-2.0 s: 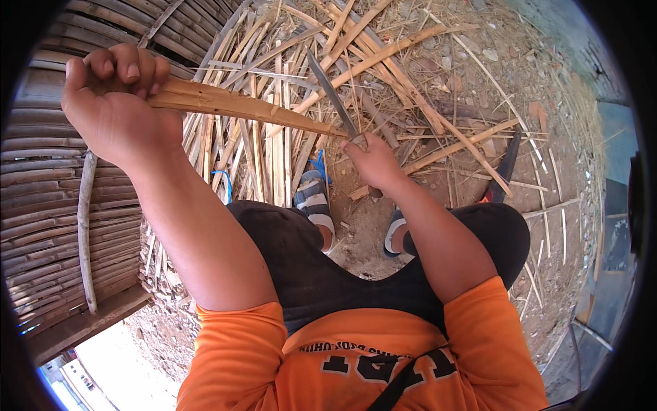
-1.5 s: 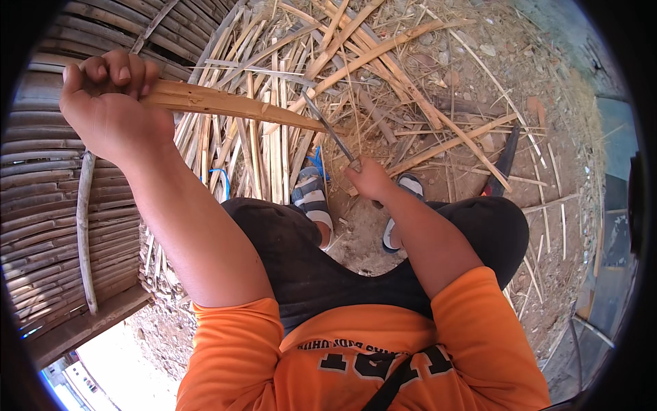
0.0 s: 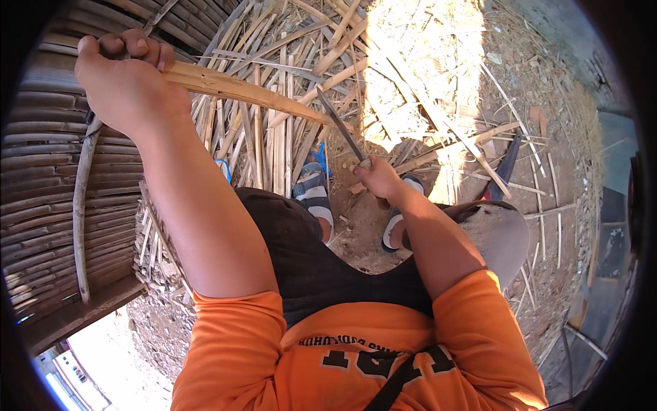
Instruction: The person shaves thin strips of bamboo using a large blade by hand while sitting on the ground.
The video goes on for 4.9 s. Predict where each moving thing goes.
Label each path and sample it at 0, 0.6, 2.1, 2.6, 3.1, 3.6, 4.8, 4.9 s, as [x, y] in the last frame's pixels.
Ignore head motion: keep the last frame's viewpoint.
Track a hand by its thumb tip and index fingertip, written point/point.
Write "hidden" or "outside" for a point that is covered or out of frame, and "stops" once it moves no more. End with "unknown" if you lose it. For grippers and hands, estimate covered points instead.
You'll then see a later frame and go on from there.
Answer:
machete with wooden handle: [342, 127] [345, 135] [355, 61] [325, 117] [343, 134] [353, 141] [356, 145] [342, 133]
left hand: [95, 46]/[118, 44] [96, 42]/[123, 42] [58, 72]/[115, 66] [84, 52]/[121, 63] [80, 57]/[115, 59] [82, 59]/[111, 69] [79, 77]/[100, 84] [60, 77]/[84, 84]
right hand: [359, 170]/[369, 169] [362, 178]/[372, 171] [352, 120]/[367, 110] [346, 171]/[358, 158] [356, 180]/[366, 171] [359, 181]/[368, 171] [362, 175]/[372, 171] [351, 169]/[362, 161]

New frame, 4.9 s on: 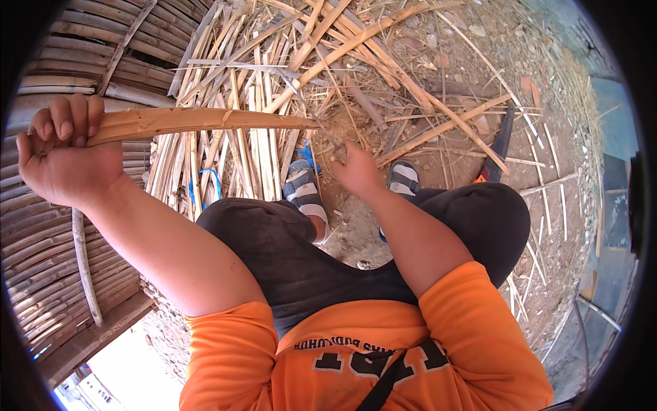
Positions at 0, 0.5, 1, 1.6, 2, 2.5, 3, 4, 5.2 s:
long split bamboo slat: [200, 119] [202, 113] [198, 115] [204, 115] [197, 90] [193, 98] [166, 103] [209, 41] outside
machete with wooden handle: [321, 127] [341, 143] [283, 126] [326, 140] [324, 83] [294, 74] [298, 98] outside outside
left hand: [30, 135]/[50, 138] [24, 118]/[48, 127] [30, 119]/[47, 118] [35, 125]/[56, 108] [34, 95]/[57, 77] [33, 106]/[58, 83] [30, 131]/[52, 96] [45, 109]/[83, 45] [94, 128]/[124, 93]
right hand: [336, 164]/[347, 154] [350, 178]/[359, 172] [312, 173]/[320, 159] [330, 174]/[341, 165] [334, 136]/[342, 131] [317, 157]/[324, 136] [321, 158]/[330, 146] [244, 76]/[260, 54] outside

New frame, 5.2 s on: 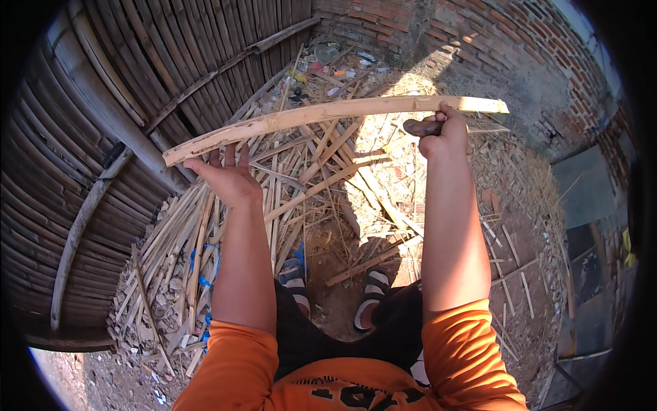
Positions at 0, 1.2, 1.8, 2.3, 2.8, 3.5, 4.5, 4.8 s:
long split bamboo slat: [334, 110] [249, 193] [238, 195] [244, 184] [255, 189] [263, 193] [271, 192] [268, 191]
machete with wooden handle: [441, 125] [301, 193] [270, 224] [290, 213] [293, 215] [290, 220] [290, 205] [308, 229]
left hand: [181, 167]/[193, 152] [160, 158]/[205, 146] [143, 171]/[187, 152] [154, 170]/[199, 144] [173, 168]/[185, 143] [169, 164]/[214, 157] [176, 155]/[220, 158] [172, 157]/[219, 157]
right hand: [442, 105]/[443, 109] [298, 250]/[308, 246] [292, 274]/[298, 264] [309, 262]/[312, 256] [313, 266]/[320, 257] [315, 269]/[320, 257] [315, 268]/[321, 257] [321, 267]/[328, 260]

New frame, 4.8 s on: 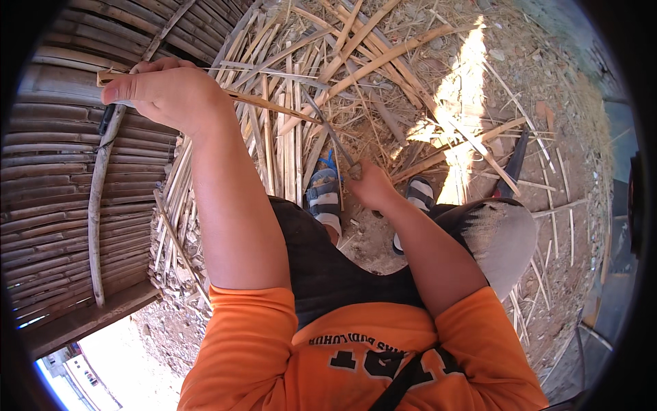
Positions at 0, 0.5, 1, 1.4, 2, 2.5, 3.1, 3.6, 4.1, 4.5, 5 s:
long split bamboo slat: [242, 98] [240, 98] [237, 99] [245, 91] [246, 94] [240, 98] [246, 97] [243, 97] [239, 94] [224, 79] [226, 57]
machete with wooden handle: [332, 134] [339, 142] [296, 112] [360, 155] [366, 163] [321, 101] [318, 116] [331, 142] [298, 70] [316, 88] [313, 59]
left hand: [95, 112]/[167, 78] [95, 117]/[165, 80] [91, 118]/[159, 79] [98, 107]/[163, 58] [97, 108]/[161, 63] [76, 120]/[145, 66] [75, 116]/[152, 61] [70, 137]/[151, 76] [69, 119]/[167, 52] [74, 82]/[148, 15] [122, 32]/[149, 17]
right hand: [351, 180]/[360, 170] [357, 188]/[368, 176] [336, 178]/[344, 164] [364, 193]/[372, 188] [366, 203]/[375, 198] [329, 167]/[339, 153] [332, 172]/[340, 159] [347, 182]/[354, 171] [325, 153]/[336, 129] [348, 172]/[359, 150] [347, 154]/[358, 132]

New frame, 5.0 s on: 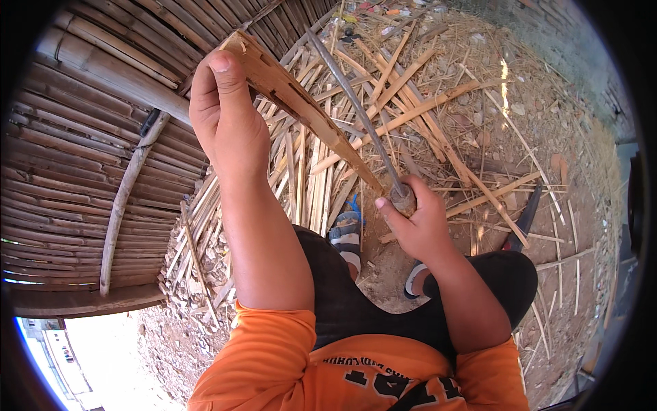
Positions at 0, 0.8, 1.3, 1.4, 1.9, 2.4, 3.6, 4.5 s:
long split bamboo slat: [303, 107] [327, 99] [348, 99] [351, 99] [351, 96] [336, 88] [347, 85] [321, 106]
machete with wooden handle: [362, 115] [350, 22] [376, 11] [376, 12] [392, 5] [401, 12] [401, 47] [383, 117]
left hand: [218, 56]/[237, 49] [285, 48]/[289, 46] [347, 82]/[333, 85] [348, 80]/[333, 84] [350, 72]/[330, 81] [344, 69]/[333, 75] [330, 66]/[309, 52] [300, 56]/[278, 52]
right hand: [381, 202]/[392, 184] [347, 114]/[363, 94] [368, 100]/[381, 82] [368, 100]/[382, 81] [383, 93]/[398, 75] [427, 144]/[444, 123] [443, 167]/[461, 142] [419, 197]/[450, 181]

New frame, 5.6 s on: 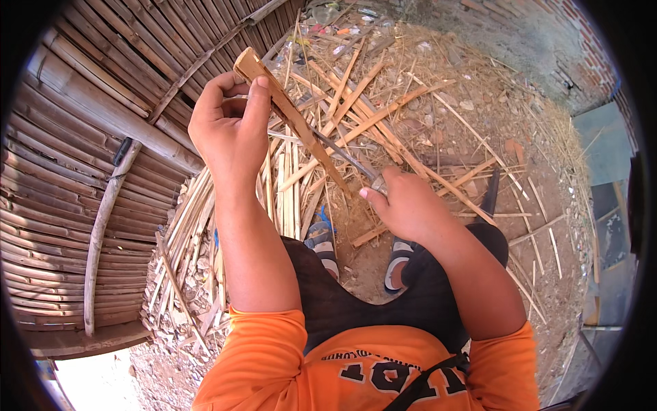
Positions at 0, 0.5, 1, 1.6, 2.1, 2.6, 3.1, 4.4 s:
long split bamboo slat: [296, 120] [297, 122] [292, 118] [308, 115] [306, 117] [304, 113] [317, 125] [286, 126]
machete with wooden handle: [349, 159] [348, 170] [354, 141] [329, 45] [318, 44] [326, 41] [325, 40] [361, 159]
left hand: [261, 79]/[245, 79] [258, 80]/[242, 79] [247, 80]/[231, 78] [280, 85]/[267, 75] [280, 89]/[270, 78] [279, 83]/[267, 77] [311, 103]/[300, 82] [279, 102]/[267, 95]
right hand: [368, 191]/[390, 188] [361, 199]/[379, 196] [371, 192]/[385, 192] [328, 122]/[341, 105] [322, 120]/[332, 97] [324, 117]/[335, 102] [328, 117]/[341, 98] [398, 222]/[410, 206]

